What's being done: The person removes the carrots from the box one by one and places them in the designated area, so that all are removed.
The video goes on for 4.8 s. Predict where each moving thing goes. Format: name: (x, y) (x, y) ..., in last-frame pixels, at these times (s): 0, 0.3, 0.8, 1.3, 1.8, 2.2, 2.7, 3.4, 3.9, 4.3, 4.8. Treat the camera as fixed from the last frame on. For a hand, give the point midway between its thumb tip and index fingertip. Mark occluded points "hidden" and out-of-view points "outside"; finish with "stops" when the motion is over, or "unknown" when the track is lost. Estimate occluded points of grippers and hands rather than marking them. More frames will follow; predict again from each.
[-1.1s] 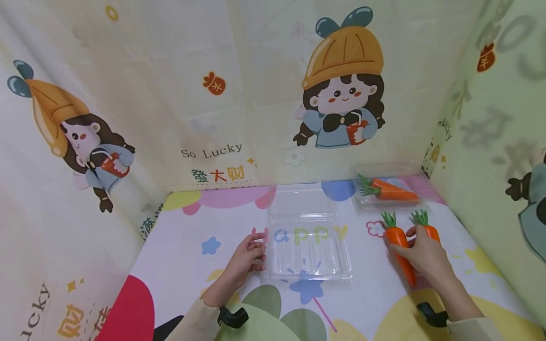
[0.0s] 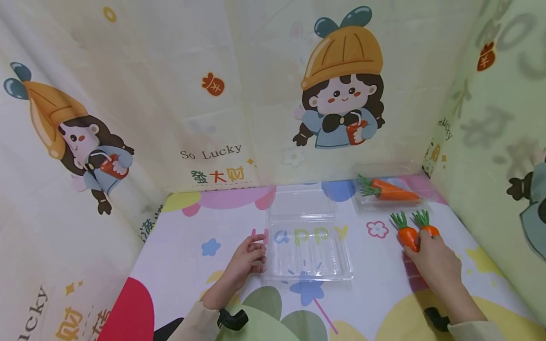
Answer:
clear plastic clamshell box: (306, 240) (306, 240) (306, 240) (302, 240) (293, 241) (293, 240) (293, 239) (291, 238) (286, 238) (274, 239) (258, 240)
clear plastic clamshell box: (390, 188) (390, 188) (390, 188) (390, 188) (390, 188) (390, 188) (390, 188) (388, 187) (383, 188) (371, 189) (358, 193)
orange toy carrot: (392, 195) (392, 195) (392, 195) (392, 195) (392, 195) (392, 195) (392, 195) (389, 195) (383, 196) (372, 198) (357, 201)
orange toy carrot: (388, 188) (388, 188) (388, 188) (388, 188) (388, 188) (388, 188) (388, 188) (384, 186) (379, 187) (368, 189) (353, 192)
left hand: (264, 246) (264, 247) (264, 245) (259, 247) (250, 246) (266, 233) (324, 256) (350, 262) (338, 259) (324, 258) (305, 257)
right hand: (417, 249) (419, 249) (421, 254) (421, 253) (420, 254) (422, 243) (416, 213) (402, 188) (394, 192) (382, 197) (366, 205)

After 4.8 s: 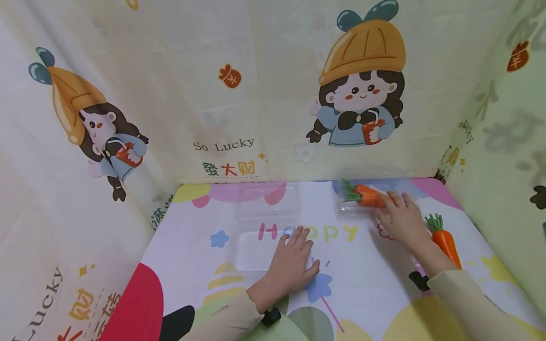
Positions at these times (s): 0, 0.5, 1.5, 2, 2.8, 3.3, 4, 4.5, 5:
clear plastic clamshell box: (268, 235) (248, 235) (226, 235) stops
clear plastic clamshell box: (372, 193) (356, 196) (335, 198) (335, 199) (334, 201) (325, 209) (322, 222) stops
orange toy carrot: (370, 202) (352, 206) (330, 209) (332, 209) (331, 211) (323, 221) (319, 234) stops
orange toy carrot: (367, 192) (349, 195) (330, 200) (331, 201) (330, 202) (322, 211) (319, 224) stops
left hand: (315, 255) (296, 254) (270, 249) (299, 221) (297, 215) (291, 225) (286, 240) (286, 243) (287, 246)
right hand: (379, 206) (361, 211) (339, 214) (382, 206) (376, 215) (367, 224) (366, 240) stops

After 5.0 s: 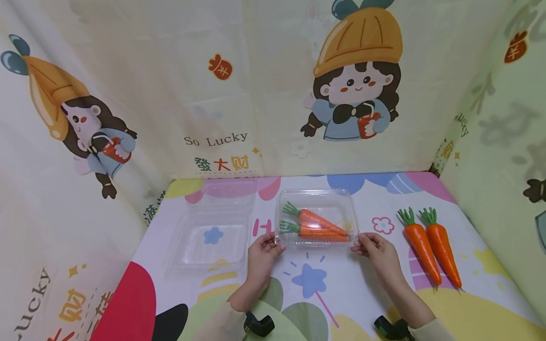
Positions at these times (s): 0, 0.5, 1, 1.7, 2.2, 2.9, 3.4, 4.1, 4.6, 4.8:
orange toy carrot: (314, 231) (313, 231) (312, 230) (312, 230) (312, 232) (313, 238) (314, 242) (316, 253) stops
orange toy carrot: (313, 220) (314, 220) (313, 219) (313, 220) (314, 221) (317, 227) (318, 231) (319, 240) stops
left hand: (281, 243) (281, 245) (282, 241) (277, 229) (275, 219) (275, 202) (273, 193) (273, 190) (273, 196) (275, 199)
right hand: (361, 237) (361, 237) (361, 235) (361, 227) (354, 228) (355, 232) (356, 236) (359, 244) (360, 247) (360, 248)

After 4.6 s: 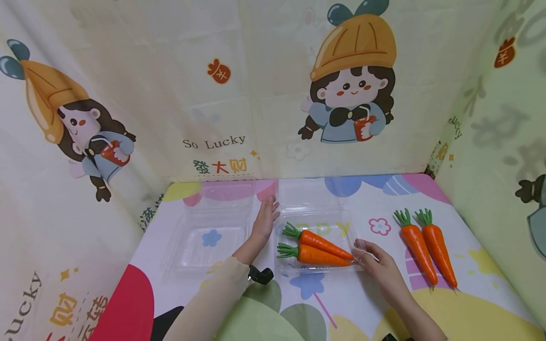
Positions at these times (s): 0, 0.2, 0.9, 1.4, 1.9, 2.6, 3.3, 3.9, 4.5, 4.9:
orange toy carrot: (314, 256) (314, 256) (313, 256) (313, 256) (313, 256) (313, 255) (313, 256) (311, 247) (320, 227) (325, 227)
left hand: (271, 198) (273, 201) (274, 218) (274, 238) (278, 241) stops
right hand: (357, 248) (358, 249) (367, 237) (340, 246) (317, 259) (312, 259) (310, 259) (309, 249) (319, 225) (325, 223)

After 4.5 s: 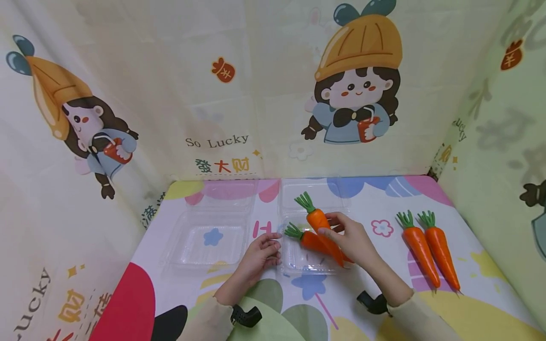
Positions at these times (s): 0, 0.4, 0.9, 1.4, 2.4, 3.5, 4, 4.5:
orange toy carrot: (322, 227) (327, 227) (335, 230) (351, 232) (389, 246) (403, 252) stops
right hand: (322, 226) (328, 224) (336, 226) (353, 228) (393, 242) (407, 248) (406, 246) (402, 244)

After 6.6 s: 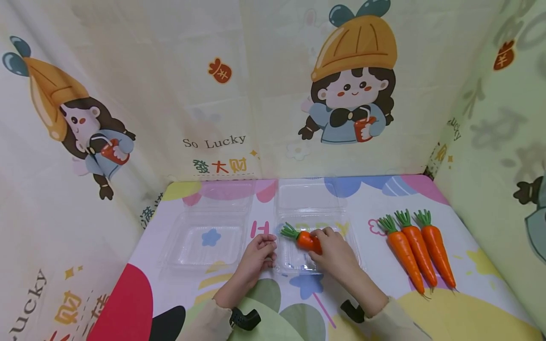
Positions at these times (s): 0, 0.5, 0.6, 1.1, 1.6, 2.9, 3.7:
orange toy carrot: (313, 243) (311, 244) (311, 244) (311, 243) (311, 238) (336, 227) (372, 237)
right hand: (311, 248) (308, 246) (308, 246) (308, 246) (308, 241) (330, 219) (369, 229)

